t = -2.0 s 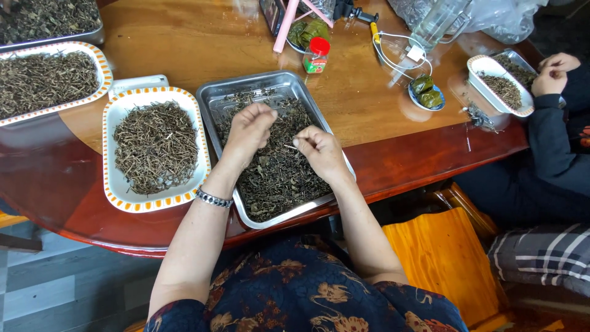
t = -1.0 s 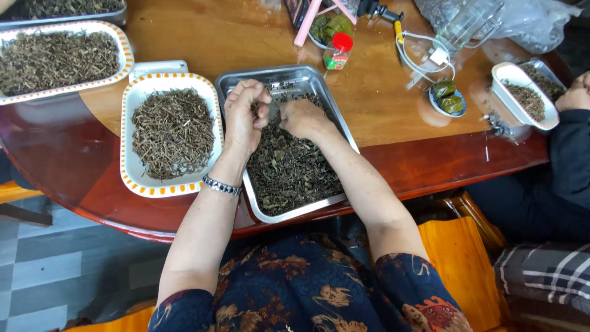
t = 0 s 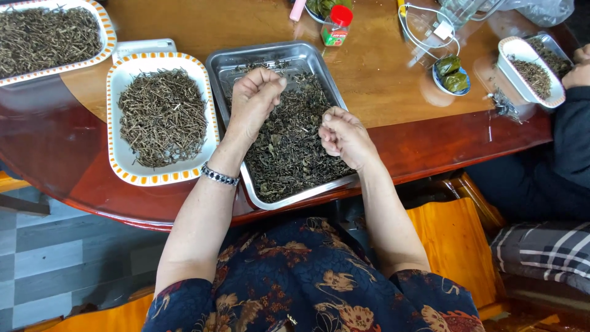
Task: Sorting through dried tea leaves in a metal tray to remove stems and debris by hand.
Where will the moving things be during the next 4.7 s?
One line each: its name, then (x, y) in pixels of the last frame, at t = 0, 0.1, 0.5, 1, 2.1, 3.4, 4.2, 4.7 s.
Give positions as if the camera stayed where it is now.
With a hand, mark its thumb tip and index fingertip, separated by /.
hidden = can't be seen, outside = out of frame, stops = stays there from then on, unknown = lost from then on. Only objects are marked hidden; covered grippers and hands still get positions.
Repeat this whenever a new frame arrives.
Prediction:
left hand: (284, 79)/(283, 82) (284, 79)/(283, 82) (285, 80)/(284, 82) (288, 83)/(287, 83) (320, 126)/(316, 121) (295, 118)/(300, 111) (308, 136)/(308, 138) (308, 126)/(306, 131)
right hand: (324, 117)/(323, 121) (320, 124)/(323, 128) (312, 139)/(307, 134) (314, 132)/(311, 130) (315, 109)/(315, 107) (309, 136)/(305, 133) (351, 118)/(352, 117) (350, 125)/(354, 117)

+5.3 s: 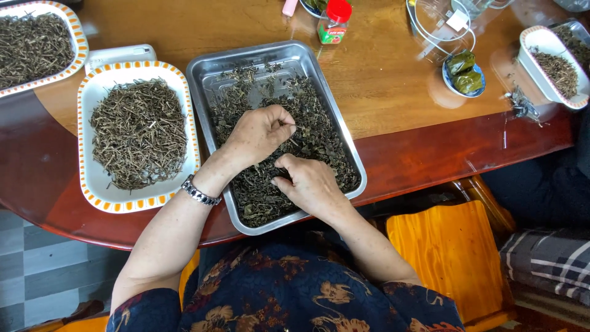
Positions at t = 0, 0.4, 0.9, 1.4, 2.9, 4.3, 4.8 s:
left hand: (290, 130)/(292, 127) (284, 120)/(289, 120) (286, 123)/(290, 125) (269, 118)/(273, 116) (297, 130)/(299, 120) (253, 104)/(257, 103) (265, 85)/(259, 83)
right hand: (279, 179)/(275, 164) (284, 177)/(280, 163) (289, 162)/(293, 169) (311, 137)/(302, 134) (298, 129)/(292, 131) (286, 103)/(282, 102) (297, 71)/(294, 66)

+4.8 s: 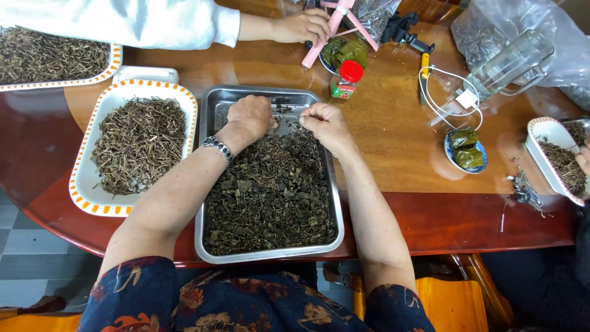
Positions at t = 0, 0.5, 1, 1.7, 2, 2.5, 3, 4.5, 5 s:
small bunch of dried tea stems: hidden hidden (246, 116) (241, 128) (243, 130) (241, 131) hidden hidden hidden
left hand: (271, 124)/(267, 121) (271, 128)/(263, 131) (263, 115)/(264, 110) (247, 112)/(254, 105) (250, 114)/(257, 107) (249, 112)/(256, 108) (240, 104)/(246, 103) (254, 115)/(259, 113) (255, 116)/(260, 114)
right hand: (301, 118)/(300, 113) (301, 125)/(297, 121) (290, 137)/(284, 140) (295, 134)/(288, 135) (293, 140)/(291, 144) (309, 113)/(302, 114) (299, 138)/(292, 138) (294, 126)/(299, 120) (293, 151)/(292, 149)

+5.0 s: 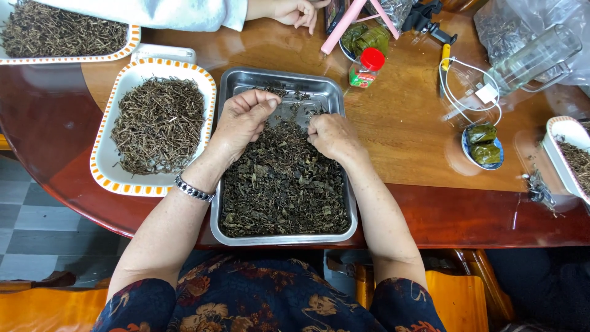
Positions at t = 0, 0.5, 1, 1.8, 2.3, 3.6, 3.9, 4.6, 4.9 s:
left hand: (276, 101)/(281, 99) (276, 101)/(281, 100) (264, 93)/(270, 90) (296, 133)/(296, 133) (291, 126)/(289, 131) (227, 114)/(228, 116) (253, 129)/(253, 134) (272, 120)/(277, 120) (274, 124)/(277, 124)
right hand: (309, 140)/(307, 137) (317, 135)/(313, 134) (315, 130)/(314, 136) (317, 132)/(314, 129) (322, 120)/(313, 118) (322, 107)/(313, 102) (321, 106)/(312, 102) (300, 129)/(293, 127) (299, 133)/(292, 132)

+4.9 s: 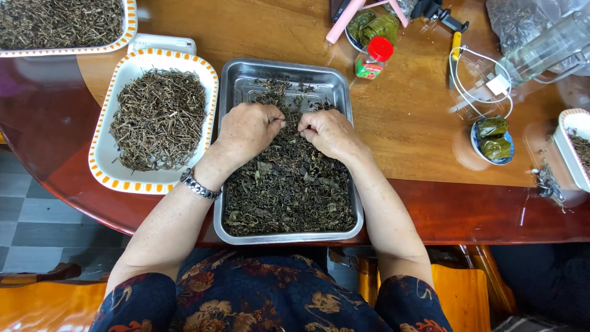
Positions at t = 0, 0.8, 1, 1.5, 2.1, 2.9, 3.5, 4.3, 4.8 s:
small bunch of dried tea stems: hidden (288, 118) (279, 116) (256, 112) (260, 113) (259, 115) hidden hidden hidden
few thin tea stems: hidden hidden hidden hidden (323, 126) (309, 122) hidden hidden hidden
left hand: (279, 121)/(282, 121) (301, 122)/(306, 109) (306, 119)/(292, 126) (268, 84)/(266, 89) (267, 93)/(272, 96) (269, 87)/(274, 94) (276, 95)/(279, 102) (129, 48)/(161, 46) (204, 128)/(204, 116)
right hand: (305, 130)/(297, 129) (302, 120)/(301, 120) (304, 118)/(301, 114) (299, 134)/(299, 131) (312, 107)/(315, 113) (305, 130)/(299, 121) (293, 145)/(291, 142) (197, 26)/(184, 41) (280, 168)/(279, 156)

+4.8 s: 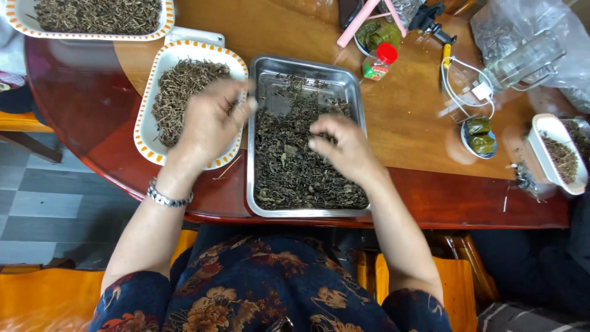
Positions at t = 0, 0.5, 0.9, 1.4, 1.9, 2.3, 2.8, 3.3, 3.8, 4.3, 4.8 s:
left hand: (255, 101)/(256, 91) (287, 155)/(291, 141) (302, 123)/(310, 114) (285, 125)/(292, 133) (287, 112)/(295, 113) (306, 116)/(312, 119) (320, 121)/(322, 117) (317, 104)/(318, 105) (318, 84)/(319, 86) (321, 83)/(322, 78) (313, 79)/(316, 74)
right hand: (313, 142)/(311, 132) (308, 169)/(307, 150) (344, 132)/(342, 125) (344, 138)/(336, 133) (324, 117)/(317, 118) (346, 94)/(340, 99) (364, 81)/(356, 91) (333, 114)/(331, 110) (329, 116)/(325, 110) (352, 123)/(348, 118) (345, 133)/(339, 132)

